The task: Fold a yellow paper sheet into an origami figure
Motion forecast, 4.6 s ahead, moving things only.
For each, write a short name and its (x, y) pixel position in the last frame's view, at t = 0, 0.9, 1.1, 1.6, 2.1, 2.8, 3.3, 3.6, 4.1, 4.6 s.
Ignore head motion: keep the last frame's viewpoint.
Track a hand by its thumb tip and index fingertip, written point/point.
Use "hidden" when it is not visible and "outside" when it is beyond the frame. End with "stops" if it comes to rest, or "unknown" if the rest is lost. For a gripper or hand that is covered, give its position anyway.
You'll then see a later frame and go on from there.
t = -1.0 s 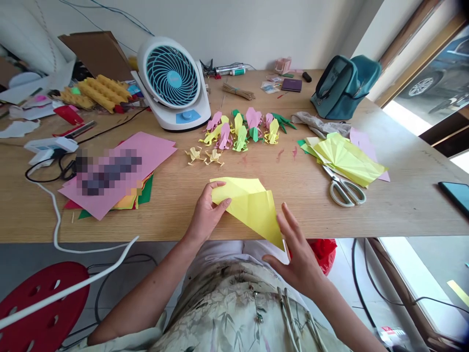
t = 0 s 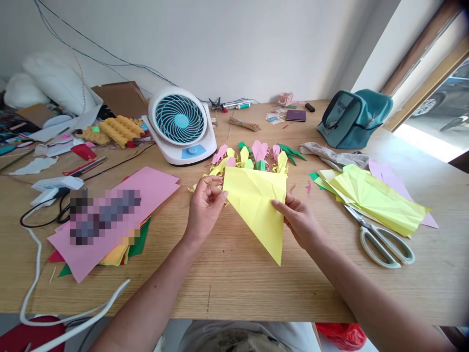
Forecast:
folded yellow paper sheet: (258, 203) (262, 214) (263, 220) (264, 218) (266, 230) (261, 225) (259, 199) (262, 201) (259, 202) (255, 205)
left hand: (228, 191)/(223, 181) (244, 209)/(250, 195) (268, 226)/(270, 198) (266, 226)/(269, 195) (267, 226)/(268, 198) (262, 228)/(254, 205) (237, 202)/(215, 175) (239, 208)/(224, 210) (249, 211)/(248, 202) (245, 210)/(242, 196)
right hand: (272, 201)/(267, 199) (266, 208)/(261, 206) (265, 213)/(260, 210) (265, 216)/(260, 217) (265, 219)/(263, 217) (264, 214)/(270, 214) (283, 198)/(288, 202) (282, 197)/(287, 203) (278, 204)/(279, 199) (271, 208)/(271, 197)

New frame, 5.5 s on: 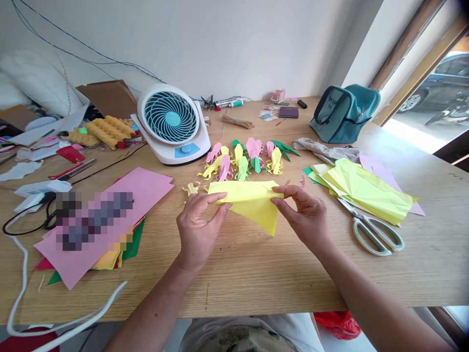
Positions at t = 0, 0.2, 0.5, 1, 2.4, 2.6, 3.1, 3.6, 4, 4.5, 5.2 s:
folded yellow paper sheet: (249, 199) (249, 197) (247, 193) (247, 196) (264, 258) (273, 266) (283, 261) (283, 260) (281, 260) stops
left hand: (229, 203)/(227, 196) (228, 204)/(227, 196) (227, 203)/(223, 193) (225, 204)/(226, 196) (257, 210)/(251, 213) (276, 214)/(267, 219) (298, 217)/(282, 216) (296, 215)/(285, 216) (295, 215)/(283, 216) (283, 217)/(281, 217) (286, 238)/(288, 224)
right hand: (274, 199)/(273, 193) (276, 198)/(275, 194) (279, 200)/(276, 196) (278, 200)/(277, 197) (297, 260)/(300, 267) (304, 276)/(298, 267) (308, 277)/(296, 263) (309, 279)/(298, 262) (309, 277)/(297, 262) (305, 273)/(295, 258) (299, 279)/(295, 258)

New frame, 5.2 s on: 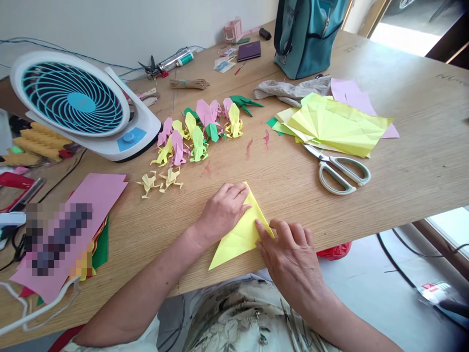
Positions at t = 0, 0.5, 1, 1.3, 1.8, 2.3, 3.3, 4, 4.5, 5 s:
folded yellow paper sheet: (242, 230) (256, 229) (259, 221) (243, 230) (242, 229) (249, 226) (252, 224) (246, 224) (248, 230) (240, 250)
left hand: (249, 206)/(250, 191) (254, 203)/(252, 200) (262, 205)/(253, 193) (255, 192)/(245, 186) (244, 181)/(244, 185) (257, 219)/(256, 201) (256, 225)/(254, 191) (259, 228)/(256, 195) (260, 191)/(250, 170) (238, 178)/(230, 159)
right hand: (264, 241)/(258, 223) (270, 264)/(261, 248) (269, 263)/(261, 246) (269, 262)/(261, 247) (269, 262)/(260, 250) (269, 264)/(259, 250) (294, 248)/(266, 232) (272, 255)/(261, 235) (269, 258)/(263, 236) (273, 275)/(267, 259)

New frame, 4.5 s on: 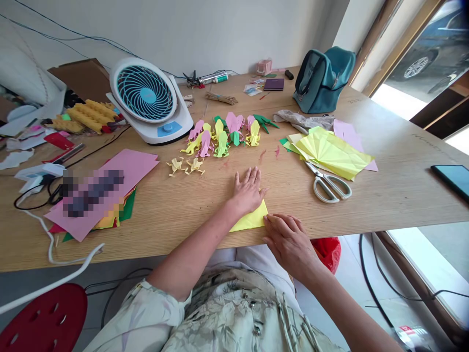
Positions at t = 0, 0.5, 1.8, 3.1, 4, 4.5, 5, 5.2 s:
folded yellow paper sheet: (251, 216) (243, 226) (241, 178) (233, 171) (232, 170) (232, 177) stops
white-handled scissors: (327, 182) (327, 182) (320, 181) (245, 231) (248, 224) (249, 214) stops
left hand: (265, 189)/(260, 172) (250, 175)/(246, 159) (240, 171)/(242, 171) (228, 160)/(234, 159) (228, 161)/(233, 161) (233, 174)/(238, 167) stops
right hand: (265, 236)/(262, 220) (266, 249)/(263, 236) (320, 187)/(325, 187) (255, 231)/(235, 241) (258, 224)/(235, 233) (261, 214)/(238, 220) stops

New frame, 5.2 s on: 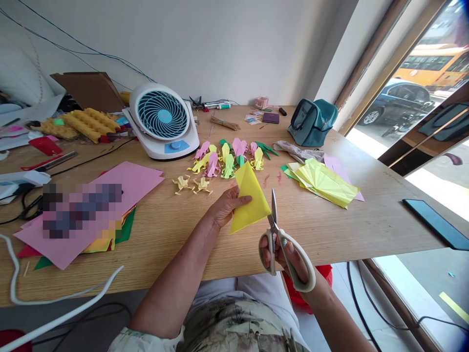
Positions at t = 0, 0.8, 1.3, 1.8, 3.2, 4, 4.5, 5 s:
folded yellow paper sheet: (250, 199) (250, 202) (249, 205) (249, 206) (254, 211) stops
white-handled scissors: (279, 241) (279, 238) (276, 236) (275, 234) (275, 228) stops
left hand: (255, 199)/(252, 193) (256, 203)/(256, 195) (255, 203)/(255, 195) (256, 205)/(256, 197) (261, 213)/(261, 205) stops
right hand: (286, 242)/(262, 247) (283, 236)/(263, 248) (280, 233)/(261, 246) (279, 230)/(261, 244) stops

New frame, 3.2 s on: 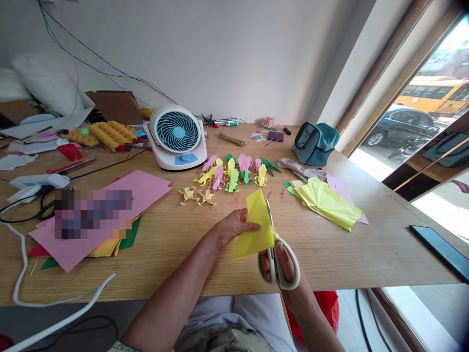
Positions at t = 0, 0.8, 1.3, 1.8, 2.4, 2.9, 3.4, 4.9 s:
left hand: (263, 230)/(263, 221) (264, 232)/(264, 223) (262, 230)/(262, 220) (263, 230)/(263, 219) (266, 236)/(266, 225) (266, 236)/(266, 227) (257, 216)/(262, 218) (261, 223)/(263, 221)
right hand: (278, 241)/(260, 255) (279, 245)/(262, 265) unknown

